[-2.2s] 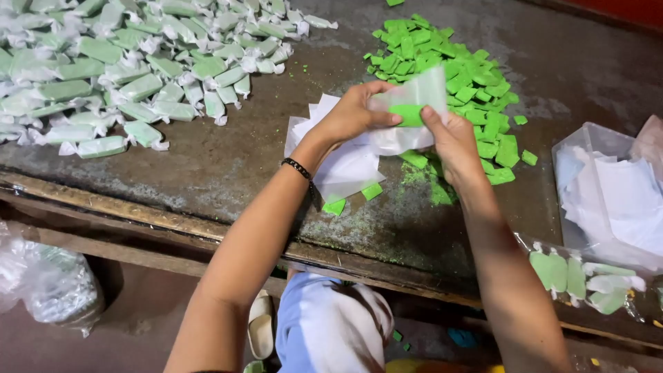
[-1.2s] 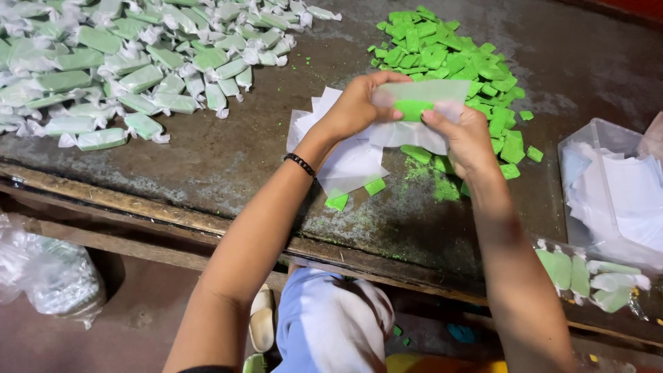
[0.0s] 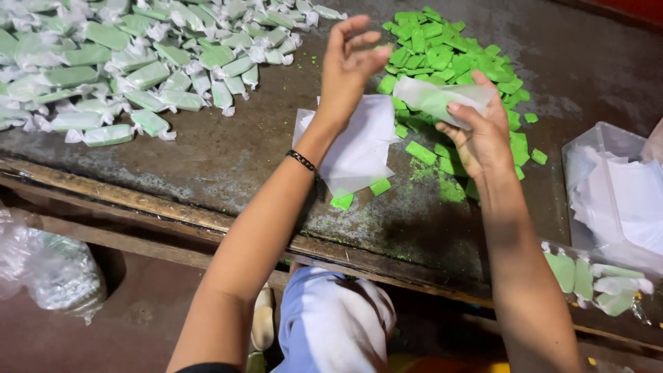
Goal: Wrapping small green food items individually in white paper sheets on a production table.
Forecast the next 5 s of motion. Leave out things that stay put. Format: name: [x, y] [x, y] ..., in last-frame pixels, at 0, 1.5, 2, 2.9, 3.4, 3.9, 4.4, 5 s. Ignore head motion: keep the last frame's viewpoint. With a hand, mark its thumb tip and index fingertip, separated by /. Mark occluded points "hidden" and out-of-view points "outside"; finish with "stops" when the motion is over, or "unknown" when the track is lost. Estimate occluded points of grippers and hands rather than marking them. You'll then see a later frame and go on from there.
green candy piece: [439, 106] [433, 120] [441, 106] hidden hidden hidden hidden hidden
white paper wrapper: [439, 100] [435, 116] [440, 105] hidden hidden hidden hidden hidden
green candy piece: [421, 152] [421, 152] [421, 152] [419, 150] [431, 101] [411, 108] [416, 102] [422, 105]
white paper wrapper: hidden hidden hidden [354, 127] [403, 106] [420, 93] [420, 97] [427, 109]
left hand: [387, 51]/[366, 21] [435, 110]/[433, 107] [433, 112]/[439, 91] [326, 92]/[330, 91] [389, 109]/[390, 100] [411, 103]/[404, 88] [414, 99]/[410, 104] [402, 92]/[405, 109]
right hand: [449, 108]/[475, 74] [440, 110]/[442, 107] [457, 102]/[457, 104] [425, 148]/[421, 143] [433, 110]/[442, 83] [433, 103]/[446, 94] [430, 108]/[430, 101] [433, 111]/[431, 108]

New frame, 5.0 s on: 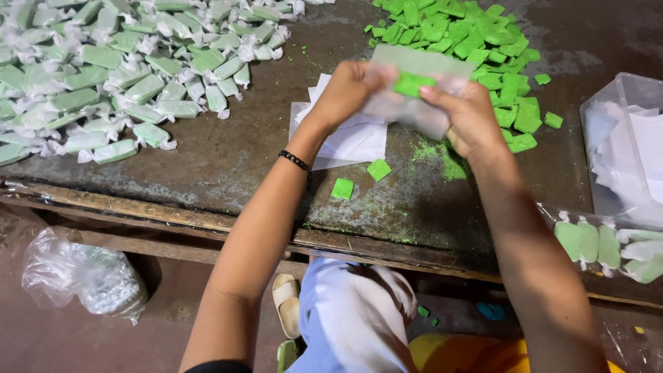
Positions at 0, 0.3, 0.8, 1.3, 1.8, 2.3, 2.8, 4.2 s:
green candy piece: [413, 85] [413, 86] [407, 91] [406, 90] [421, 87] [428, 83] hidden hidden
white paper wrapper: [416, 89] [425, 80] [409, 79] [408, 79] [432, 83] [428, 83] hidden hidden
white paper wrapper: hidden hidden hidden hidden hidden hidden [350, 116] [349, 92]
left hand: [387, 75]/[392, 92] [420, 101]/[422, 77] [407, 81]/[378, 26] [403, 83]/[382, 38] [413, 88]/[411, 86] [409, 79]/[408, 99] [319, 10]/outside [318, 66]/[305, 61]
right hand: [422, 90]/[421, 87] [422, 93]/[418, 91] [401, 105]/[444, 32] [409, 96]/[440, 47] [426, 90]/[431, 81] [452, 68]/[457, 73] [456, 90]/[462, 104] [426, 108]/[439, 95]

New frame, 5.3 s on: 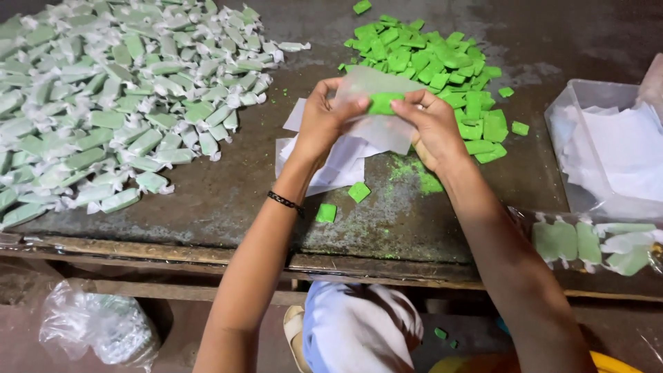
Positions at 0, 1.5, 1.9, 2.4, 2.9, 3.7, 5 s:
green candy piece: [384, 103] [387, 117] [390, 105] [402, 113] hidden hidden hidden
white paper wrapper: [377, 108] [389, 113] [388, 105] [401, 113] hidden hidden hidden
green candy piece: hidden hidden [404, 137] [404, 137] [401, 135] [373, 115] [392, 115]
white paper wrapper: hidden hidden hidden hidden [328, 129] [358, 90] [369, 106]
left hand: [368, 99]/[350, 81] [383, 111]/[375, 105] [377, 109]/[375, 92] [395, 125]/[381, 125] [317, 123]/[290, 114] [360, 101]/[353, 103] [333, 88]/[325, 97]
right hand: [393, 102]/[404, 100] [397, 109]/[394, 104] [412, 94]/[414, 94] [416, 96]/[430, 95] [393, 147]/[411, 142] [383, 116]/[383, 110] [401, 115]/[403, 108]

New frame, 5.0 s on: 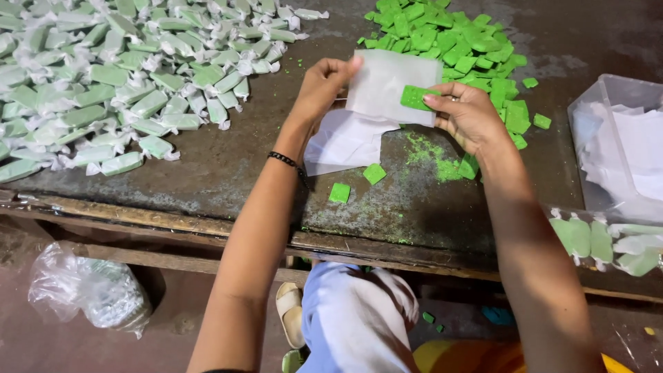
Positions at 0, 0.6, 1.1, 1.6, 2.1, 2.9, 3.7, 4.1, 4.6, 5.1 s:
white paper wrapper: [393, 87] [388, 86] [410, 89] [415, 93] [429, 98] [425, 97] [429, 95] hidden hidden hidden
white paper wrapper: hidden hidden hidden hidden hidden [412, 123] [412, 123] [410, 108] [406, 99] [370, 64]
left hand: [361, 63]/[349, 72] [377, 76]/[374, 76] [404, 88]/[398, 74] [405, 93]/[403, 73] [411, 98]/[403, 98] [414, 108]/[407, 101] [421, 113]/[407, 114] [330, 37]/[314, 28] [380, 83]/[357, 75] [345, 67]/[339, 71]
right hand: [426, 100]/[429, 92] [430, 85]/[423, 88] [418, 89]/[433, 83] [424, 92]/[424, 88] [416, 104]/[410, 99] [425, 94]/[427, 89] [440, 86]/[456, 84] [418, 119]/[415, 116] [412, 108]/[409, 98] [448, 116]/[466, 89]

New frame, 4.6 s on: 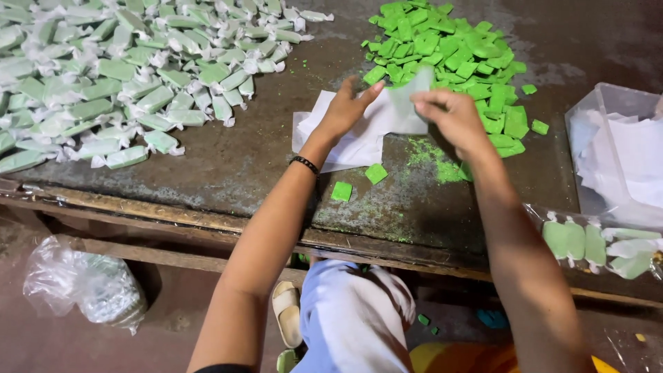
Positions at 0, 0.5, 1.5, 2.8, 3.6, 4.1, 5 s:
green candy piece: hidden [457, 109] [407, 97] [412, 101] [396, 88] [427, 107] [426, 93]
white paper wrapper: [410, 102] [376, 67] [407, 100] [415, 102] [407, 79] [427, 101] [425, 93]
left hand: [383, 85]/[360, 77] [349, 69]/[344, 73] [403, 97]/[400, 82] [403, 91]/[393, 78] [389, 79]/[379, 80] [409, 102]/[415, 99] [407, 88]/[409, 104]
right hand: [415, 111]/[412, 101] [449, 120]/[467, 93] [419, 102]/[424, 94] [418, 111]/[431, 102] [421, 111]/[428, 58] [435, 97]/[435, 92] [450, 77]/[463, 84]

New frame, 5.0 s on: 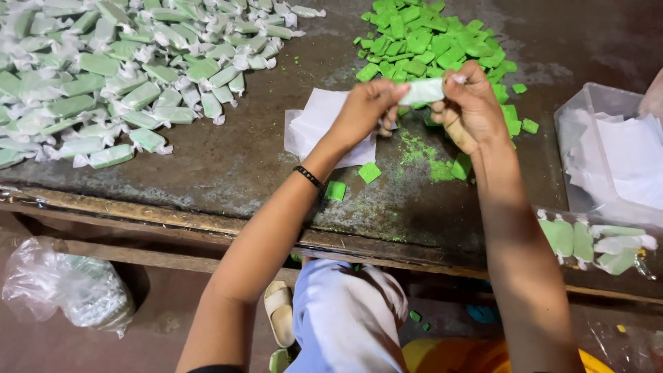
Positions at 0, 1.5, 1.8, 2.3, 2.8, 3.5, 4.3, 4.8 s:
green candy piece: hidden [428, 90] [428, 81] [411, 91] [418, 104] [399, 84] [405, 85] [397, 86]
white paper wrapper: hidden [343, 111] [392, 79] [404, 89] [380, 99] [391, 87] [408, 89] [405, 80]
left hand: [402, 85]/[404, 102] [339, 96]/[323, 83] [368, 69]/[352, 40] [379, 80]/[377, 60] [335, 77]/[339, 76] [393, 77]/[387, 70] [368, 64]/[370, 56] [387, 82]/[368, 81]
right hand: [446, 75]/[458, 83] [433, 93]/[441, 88] [443, 78]/[445, 80] [421, 88]/[426, 87] [420, 101]/[432, 98] [439, 78]/[439, 62] [421, 88]/[420, 88] [428, 83]/[410, 84]

